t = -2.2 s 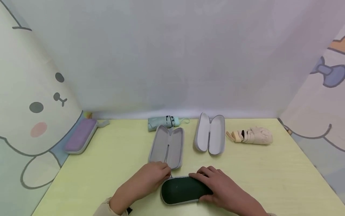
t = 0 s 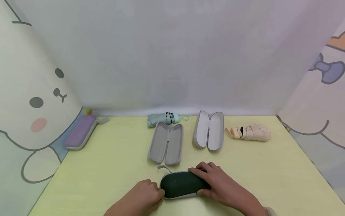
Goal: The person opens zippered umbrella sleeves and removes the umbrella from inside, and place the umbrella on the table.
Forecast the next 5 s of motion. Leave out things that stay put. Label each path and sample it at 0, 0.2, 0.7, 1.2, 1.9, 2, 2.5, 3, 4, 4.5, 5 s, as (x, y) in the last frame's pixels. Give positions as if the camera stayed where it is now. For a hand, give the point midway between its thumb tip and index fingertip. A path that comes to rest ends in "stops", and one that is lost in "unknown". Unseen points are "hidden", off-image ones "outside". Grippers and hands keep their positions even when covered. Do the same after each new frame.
dark green zippered umbrella case: (189, 184) (189, 184) (189, 184) (189, 184) (189, 183) (189, 183) (189, 184) (190, 182) (197, 182) (201, 183) (200, 180)
left hand: (159, 205) (160, 205) (163, 209) (169, 211) (182, 211) (183, 211) (186, 209) (185, 200) (192, 193) (198, 202) (199, 206)
right hand: (193, 185) (193, 185) (192, 184) (192, 184) (193, 184) (192, 184) (192, 184) (193, 184) (202, 181) (209, 176) (213, 170)

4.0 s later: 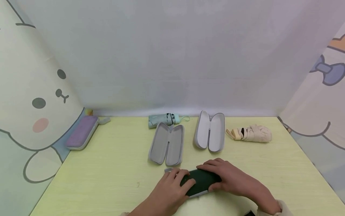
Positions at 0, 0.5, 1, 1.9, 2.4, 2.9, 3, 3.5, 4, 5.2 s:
left hand: (193, 194) (198, 203) (200, 206) (200, 206) (201, 208) (201, 207) (200, 207) (199, 205) (199, 206) (187, 199)
right hand: (203, 182) (210, 177) (214, 171) (208, 203) (211, 199) (220, 189) (221, 187) (224, 177) (224, 172) (236, 192)

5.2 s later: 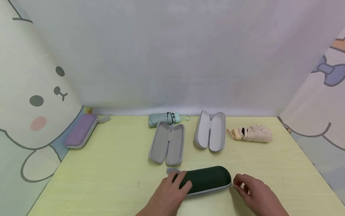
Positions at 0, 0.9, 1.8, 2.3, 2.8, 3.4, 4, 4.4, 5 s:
dark green zippered umbrella case: (202, 182) (204, 183) (204, 183) (203, 182) (204, 184) (203, 190) stops
left hand: (188, 199) (197, 194) (196, 195) (195, 196) (189, 189) (193, 185) stops
right hand: (237, 192) (236, 200) (240, 191) (237, 185) (237, 199) outside outside (236, 214) (232, 202)

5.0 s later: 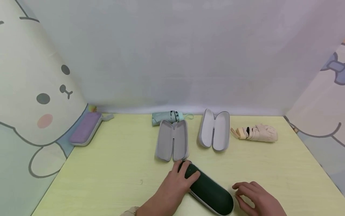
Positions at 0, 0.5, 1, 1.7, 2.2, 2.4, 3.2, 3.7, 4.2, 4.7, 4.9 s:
right hand: (236, 202) (231, 195) (224, 188) (225, 187) (218, 181) (215, 180) (207, 175) (207, 174) (206, 171) (203, 169) (203, 167)

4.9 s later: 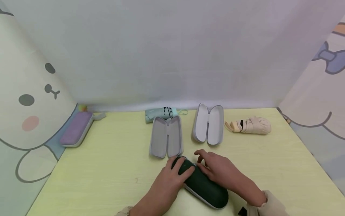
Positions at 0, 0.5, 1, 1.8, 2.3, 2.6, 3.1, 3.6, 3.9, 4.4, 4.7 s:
dark green zippered umbrella case: (201, 184) (199, 181) (207, 181) (214, 180) (218, 179) stops
dark green folded umbrella: hidden hidden hidden (208, 180) (208, 180) (209, 181) (207, 184) (209, 184) (209, 183) (194, 160) (173, 141)
open gray rectangular umbrella case: (167, 137) (169, 136) (176, 134) stops
left hand: (191, 180) (195, 177) (198, 170) (199, 164) (200, 168) (205, 175) (206, 183) (208, 186) (209, 185) (193, 163) (172, 144)
right hand: (197, 164) (199, 182) (206, 182) (217, 174) (229, 169) stops

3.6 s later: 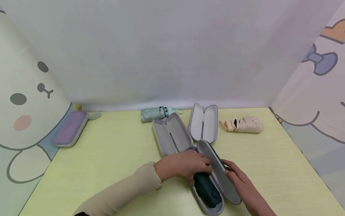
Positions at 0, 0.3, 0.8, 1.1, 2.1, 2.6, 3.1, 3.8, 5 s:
dark green zippered umbrella case: (212, 178) (213, 178) (212, 179) (211, 179) (213, 181) (214, 182) (218, 181) (249, 165) (271, 158)
dark green folded umbrella: (203, 182) (203, 181) (189, 159) (169, 140) (123, 119) (119, 121) stops
left hand: (202, 183) (204, 183) (188, 161) (167, 143) (121, 122) (117, 122) (116, 122) (81, 121) (70, 127)
right hand: (223, 166) (223, 167) (222, 168) (223, 168) (224, 170) (225, 172) (231, 170) (267, 158) (291, 157)

